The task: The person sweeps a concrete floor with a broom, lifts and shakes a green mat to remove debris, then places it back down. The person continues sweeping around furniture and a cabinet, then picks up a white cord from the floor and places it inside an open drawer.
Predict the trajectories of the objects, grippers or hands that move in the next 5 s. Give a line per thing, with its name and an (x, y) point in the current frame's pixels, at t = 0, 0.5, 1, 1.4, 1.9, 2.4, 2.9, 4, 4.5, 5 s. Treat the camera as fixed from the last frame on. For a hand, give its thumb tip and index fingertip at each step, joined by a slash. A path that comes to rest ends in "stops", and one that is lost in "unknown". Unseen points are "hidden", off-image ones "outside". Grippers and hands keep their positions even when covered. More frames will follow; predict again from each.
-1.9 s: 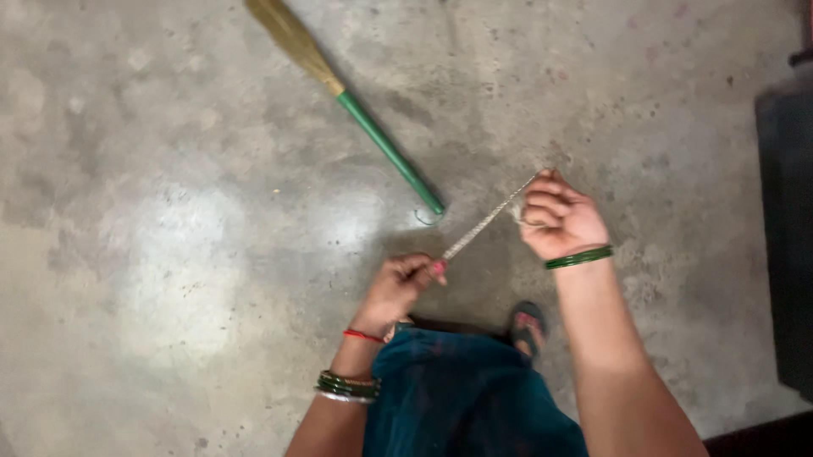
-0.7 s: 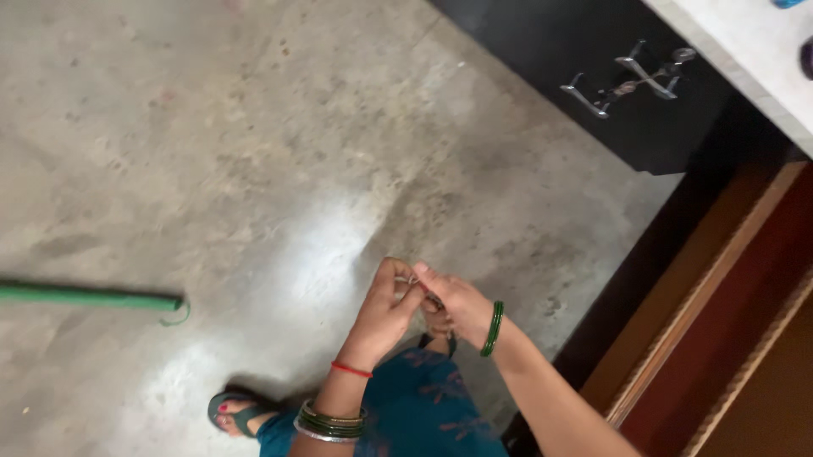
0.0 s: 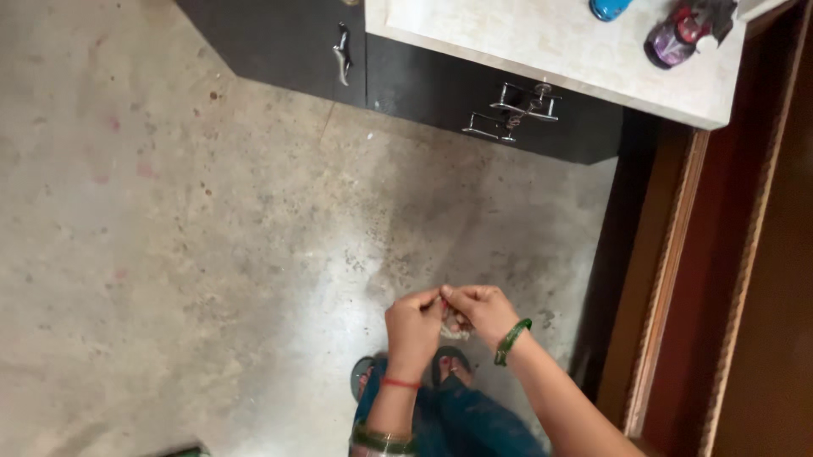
white cord: (453, 329) (461, 218) (535, 131) (555, 135) (561, 153) (563, 124) hidden hidden hidden hidden
drawer with dark front: (521, 99) (521, 99) (516, 117) (515, 151) (509, 155) (512, 129) (526, 91) hidden hidden hidden
left hand: (441, 297)/(442, 288) (448, 207)/(450, 200) (525, 121)/(521, 117) (539, 117)/(538, 112) (576, 163)/(570, 165) (562, 95)/(529, 73) (510, 115)/(455, 125) outside outside outside
right hand: (445, 288)/(442, 308) (529, 148)/(546, 118) (521, 170)/(529, 141) (560, 183)/(546, 190) (554, 197)/(541, 195) (554, 159)/(547, 166) (534, 117)/(529, 119) outside/(150, 447) outside outside/(153, 444)

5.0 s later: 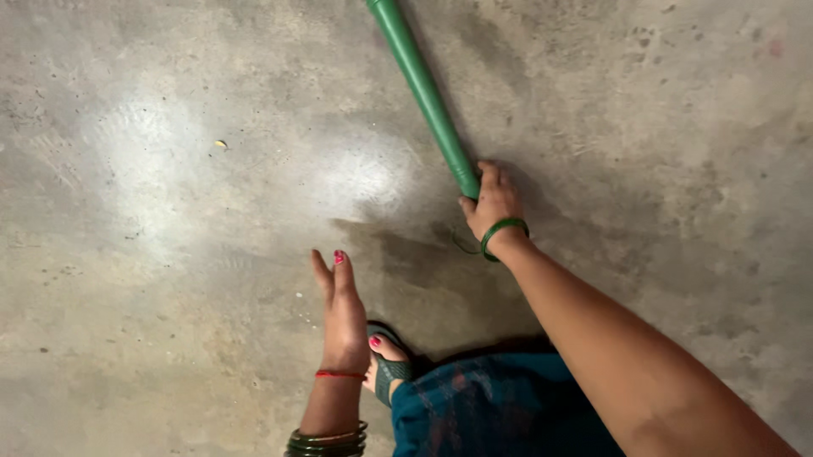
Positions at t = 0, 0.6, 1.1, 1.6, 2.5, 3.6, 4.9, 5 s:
grass broom with green handle: (396, 32) outside (367, 85) (281, 213) (442, 379) outside outside outside
left hand: (340, 256)/(313, 250) (262, 241)/(254, 243) (244, 305)/(247, 287) (215, 384)/(232, 339) outside outside outside outside
right hand: (464, 199)/(484, 163) (358, 115)/(389, 95) (486, 339)/(520, 312) (364, 386)/(407, 372) outside outside outside outside

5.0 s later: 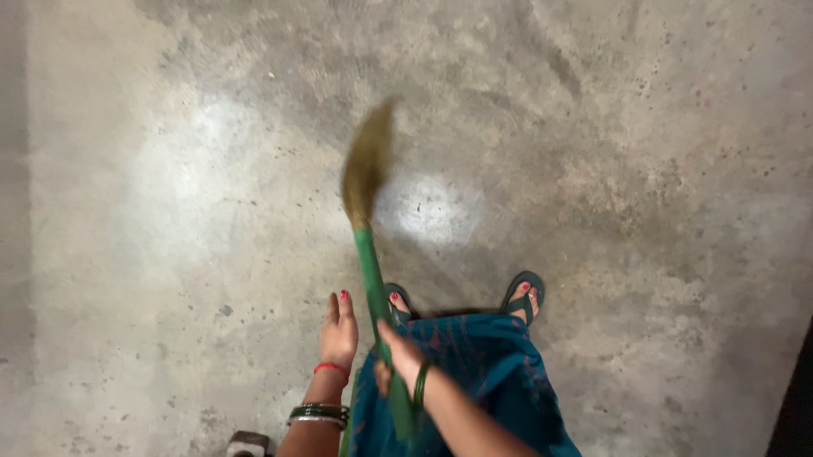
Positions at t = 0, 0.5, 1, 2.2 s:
grass broom with green handle: (366, 246) (496, 214) (375, 200) (628, 129)
left hand: (345, 292)/(331, 293) (365, 264)/(358, 264) (352, 262)/(347, 265) (487, 177)/(468, 187)
right hand: (382, 319)/(376, 353) (451, 327)/(449, 336) (388, 304)/(391, 313) (573, 213)/(550, 223)

